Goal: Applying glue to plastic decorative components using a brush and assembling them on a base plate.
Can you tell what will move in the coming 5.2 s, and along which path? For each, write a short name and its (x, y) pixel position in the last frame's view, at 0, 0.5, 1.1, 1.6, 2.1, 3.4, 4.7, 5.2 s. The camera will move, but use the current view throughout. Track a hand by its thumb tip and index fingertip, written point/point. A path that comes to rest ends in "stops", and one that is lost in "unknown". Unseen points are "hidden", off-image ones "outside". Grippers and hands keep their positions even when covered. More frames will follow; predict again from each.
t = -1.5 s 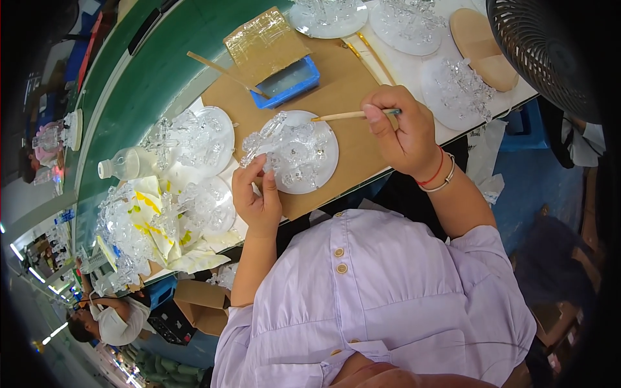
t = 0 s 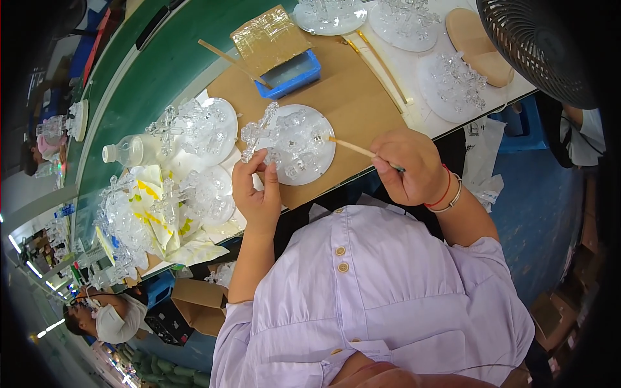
wooden-handled glue brush: (367, 152) (358, 168) (362, 159) (361, 169) (368, 165) (374, 157) (368, 139) (380, 159)
left hand: (273, 164)/(264, 152) (272, 169)/(263, 158) (276, 179)/(265, 163) (274, 181)/(265, 163) (277, 180)/(266, 163) (299, 179)/(283, 170) (303, 184)/(289, 175) (306, 178)/(293, 170)
right hand: (377, 155)/(379, 154) (366, 172)/(370, 169) (374, 159)/(376, 158) (373, 169)/(376, 167) (380, 168)/(382, 167) (384, 162)/(386, 160) (382, 141)/(383, 136) (390, 161)/(392, 158)

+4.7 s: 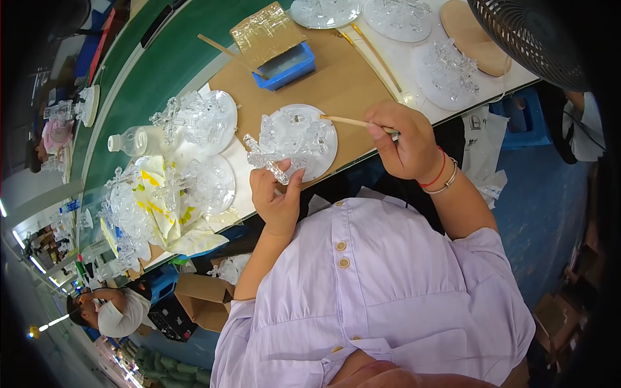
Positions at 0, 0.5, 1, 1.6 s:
wooden-handled glue brush: (360, 123) (372, 143) (369, 145) (363, 166)
left hand: (301, 173)/(286, 163) (304, 166)/(290, 158) (288, 175)/(277, 166) (276, 160)/(257, 130)
right hand: (374, 125)/(374, 120) (383, 145)/(383, 141) (380, 147)/(382, 145) (374, 170)/(376, 167)

